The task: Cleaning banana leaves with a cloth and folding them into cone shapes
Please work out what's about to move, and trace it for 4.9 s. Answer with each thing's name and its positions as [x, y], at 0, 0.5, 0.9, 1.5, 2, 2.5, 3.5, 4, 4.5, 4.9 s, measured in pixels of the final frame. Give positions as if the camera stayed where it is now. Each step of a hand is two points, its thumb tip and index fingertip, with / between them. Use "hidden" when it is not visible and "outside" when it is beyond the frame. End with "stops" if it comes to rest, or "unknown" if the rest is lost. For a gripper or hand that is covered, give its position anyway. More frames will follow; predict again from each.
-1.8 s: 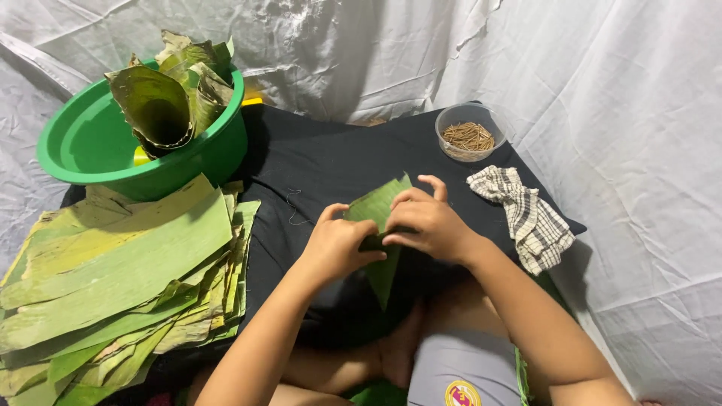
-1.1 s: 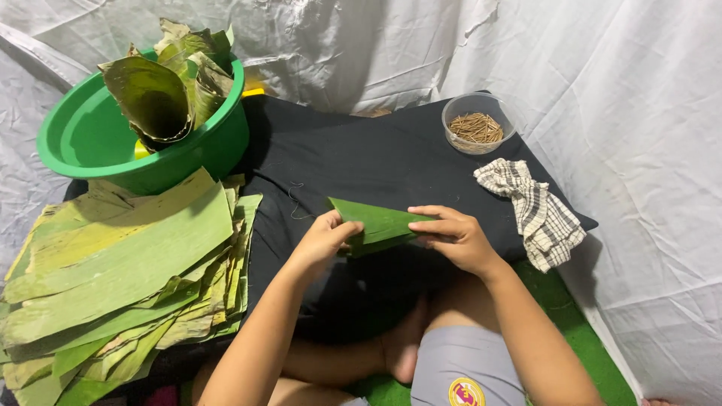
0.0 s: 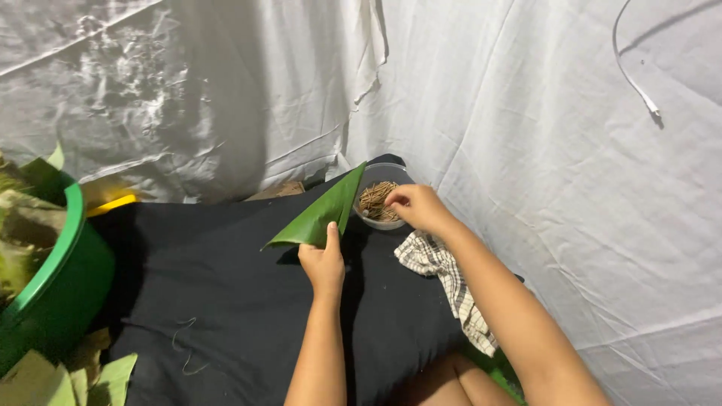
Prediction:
green banana leaf cone: [323, 214] [323, 217] [325, 216] [323, 215] [324, 220] [332, 221] [340, 226] [290, 275] [240, 311] [240, 292]
small wooden pin: hidden hidden hidden [335, 220] [335, 224] [347, 218] [342, 234] [287, 280] hidden hidden
left hand: [333, 226]/[325, 225] [337, 231]/[330, 234] [337, 229]/[330, 228] [341, 232]/[333, 228] [342, 234]/[333, 230] [340, 238]/[341, 231] [334, 240]/[335, 230] [261, 287]/[265, 289] [210, 332]/[213, 318] [223, 331]/[219, 318]
right hand: [394, 208]/[388, 205] [382, 224]/[381, 223] [383, 208]/[381, 207] [339, 216]/[338, 217] [336, 222]/[334, 222] [349, 209]/[350, 212] [370, 195]/[381, 194] [338, 245]/[337, 238] [308, 303]/[308, 288] [315, 289]/[316, 274]

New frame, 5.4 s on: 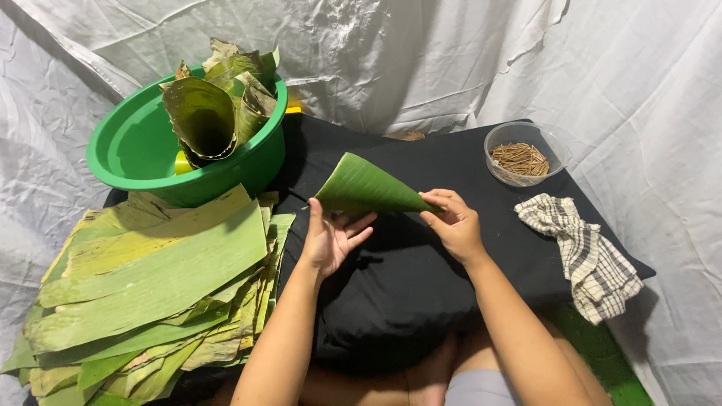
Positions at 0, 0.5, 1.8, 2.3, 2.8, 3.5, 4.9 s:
green banana leaf cone: [368, 188] [370, 200] [372, 198] [370, 199] [362, 188] [355, 189] [369, 205]
left hand: [308, 196]/[346, 194] [324, 211]/[338, 204] [367, 222]/[361, 217] [357, 215]/[357, 201] [348, 210]/[351, 203] [336, 205]/[331, 190] [337, 204]/[316, 190]

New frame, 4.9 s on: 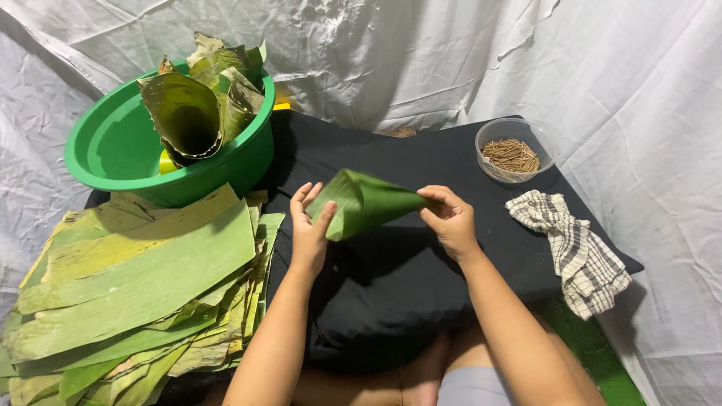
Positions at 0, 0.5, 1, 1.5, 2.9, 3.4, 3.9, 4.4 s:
green banana leaf cone: [363, 203] [368, 201] [371, 198] [360, 192] [350, 194] [344, 186] [357, 191] [366, 191]
small wooden pin: hidden [382, 183] [401, 191] [371, 183] [358, 213] hidden hidden hidden
left hand: [330, 202]/[309, 188] [333, 223]/[318, 203] [336, 210]/[339, 196] [325, 206]/[317, 209] [347, 219]/[347, 211] [335, 206]/[332, 199] stops
right hand: [414, 212]/[417, 194] [430, 211]/[425, 196] [434, 203]/[430, 194] [431, 197]/[433, 189] [425, 199]/[425, 193] [424, 201]/[427, 199] [422, 204]/[424, 193] [424, 201]/[427, 198]

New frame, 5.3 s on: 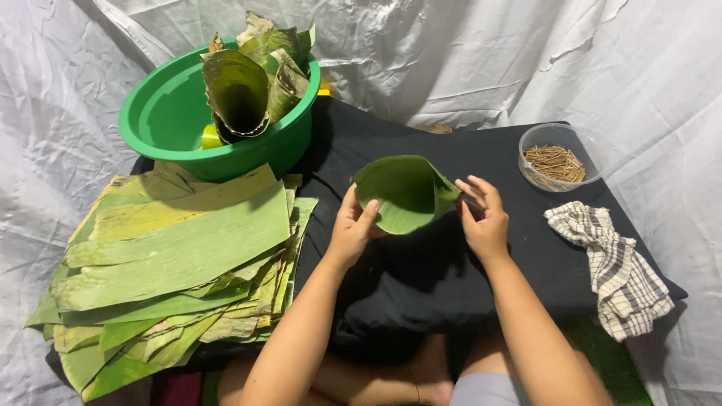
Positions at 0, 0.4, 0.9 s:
green banana leaf cone: [404, 194] [420, 202] [380, 187]
left hand: [372, 203]/[364, 177] [402, 220]/[402, 187] [404, 245]/[382, 191]
right hand: [461, 203]/[468, 180] [447, 207]/[437, 191] [402, 184]/[398, 158]

